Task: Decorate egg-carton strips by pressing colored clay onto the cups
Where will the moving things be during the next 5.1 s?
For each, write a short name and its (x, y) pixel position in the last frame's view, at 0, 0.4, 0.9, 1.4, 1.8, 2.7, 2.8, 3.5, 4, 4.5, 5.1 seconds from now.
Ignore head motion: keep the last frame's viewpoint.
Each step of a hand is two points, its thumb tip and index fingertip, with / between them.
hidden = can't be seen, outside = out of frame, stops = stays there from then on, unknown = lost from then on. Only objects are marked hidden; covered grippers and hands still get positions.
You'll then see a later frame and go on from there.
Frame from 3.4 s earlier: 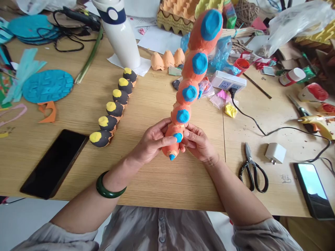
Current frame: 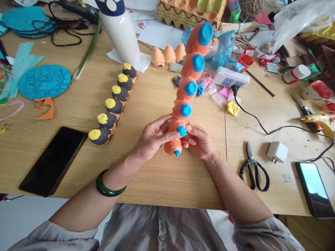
left hand: (180, 134)/(181, 115) (178, 130)/(182, 117) (176, 126)/(183, 122) (178, 127)/(184, 120) (174, 127)/(185, 117) (176, 127)/(182, 118) (177, 127)/(182, 118) (179, 128)/(182, 112) (184, 133)/(179, 112) (183, 135)/(178, 113) (179, 126)/(181, 118)

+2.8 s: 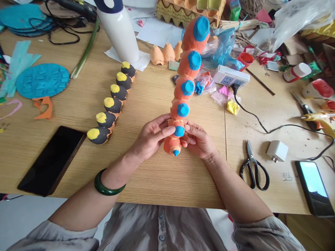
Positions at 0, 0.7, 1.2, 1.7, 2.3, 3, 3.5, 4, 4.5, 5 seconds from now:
left hand: (176, 126)/(181, 117) (178, 127)/(181, 111) (184, 132)/(178, 111) (183, 134)/(177, 112) (178, 125)/(181, 117) (174, 120)/(182, 116) (181, 127)/(180, 116) (177, 122)/(180, 117) (172, 126)/(177, 119) (179, 131)/(180, 116)
right hand: (183, 125)/(179, 127) (183, 123)/(180, 125) (181, 122)/(179, 125) (181, 122)/(179, 126) (180, 123)/(181, 127) (181, 122)/(180, 127) (180, 122)/(180, 127) (179, 123)/(181, 126) (176, 127)/(180, 129) (177, 127)/(181, 128)

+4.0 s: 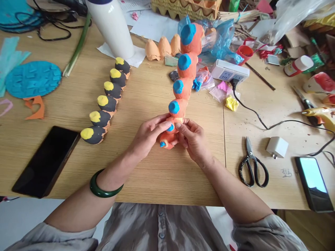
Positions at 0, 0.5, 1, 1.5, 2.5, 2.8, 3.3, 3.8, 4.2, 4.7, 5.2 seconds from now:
left hand: (173, 120)/(177, 115) (168, 124)/(174, 117) (175, 129)/(177, 114) (176, 129)/(180, 112) (169, 123)/(178, 112) (173, 125)/(176, 111) (173, 124)/(176, 111) (175, 128)/(176, 113) (173, 124)/(177, 111) (178, 129)/(176, 113) (173, 122)/(178, 115)

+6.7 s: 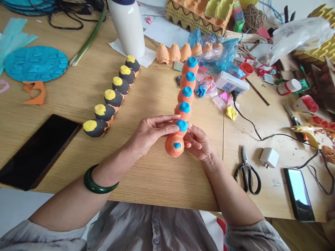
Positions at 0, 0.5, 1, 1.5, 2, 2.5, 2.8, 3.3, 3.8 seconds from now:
orange egg-carton strip with blue clay dots: (186, 96) (191, 94) (190, 91) (191, 92) (195, 91) (196, 91) (198, 92) stops
right hand: (185, 119)/(184, 131) (188, 120)/(188, 131) (188, 126)/(184, 130) (188, 124)/(184, 130) (184, 122)/(184, 126) (183, 124)/(186, 129) stops

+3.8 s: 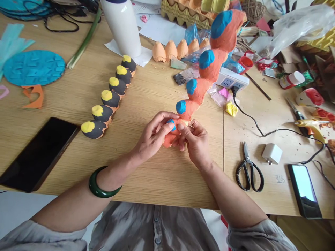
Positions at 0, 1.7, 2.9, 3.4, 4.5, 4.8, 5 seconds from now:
orange egg-carton strip with blue clay dots: (196, 89) (196, 88) (194, 88) (195, 89) (184, 89) stops
left hand: (176, 121)/(178, 119) (179, 128)/(184, 113) (175, 125)/(183, 112) (178, 124)/(181, 113) (178, 122)/(188, 121) (179, 124)/(181, 121) (179, 124)/(181, 121)

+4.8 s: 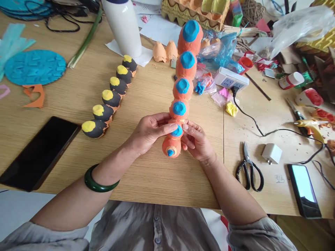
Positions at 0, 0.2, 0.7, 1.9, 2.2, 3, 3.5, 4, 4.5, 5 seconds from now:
orange egg-carton strip with blue clay dots: (183, 89) (183, 89) (181, 90) (182, 90) (181, 91) (182, 91) (190, 92) stops
left hand: (180, 124)/(182, 121) (180, 124)/(182, 121) (180, 124)/(182, 121) (179, 125)/(184, 121) (180, 127)/(185, 121) (172, 116)/(188, 121) (180, 131)/(182, 110) (176, 122)/(179, 118) (177, 125)/(179, 124) (178, 125)/(181, 121)
right hand: (182, 124)/(179, 127) (182, 124)/(178, 127) (178, 124)/(179, 128) (181, 122)/(179, 128) (180, 123)/(180, 129) (183, 119)/(181, 129) stops

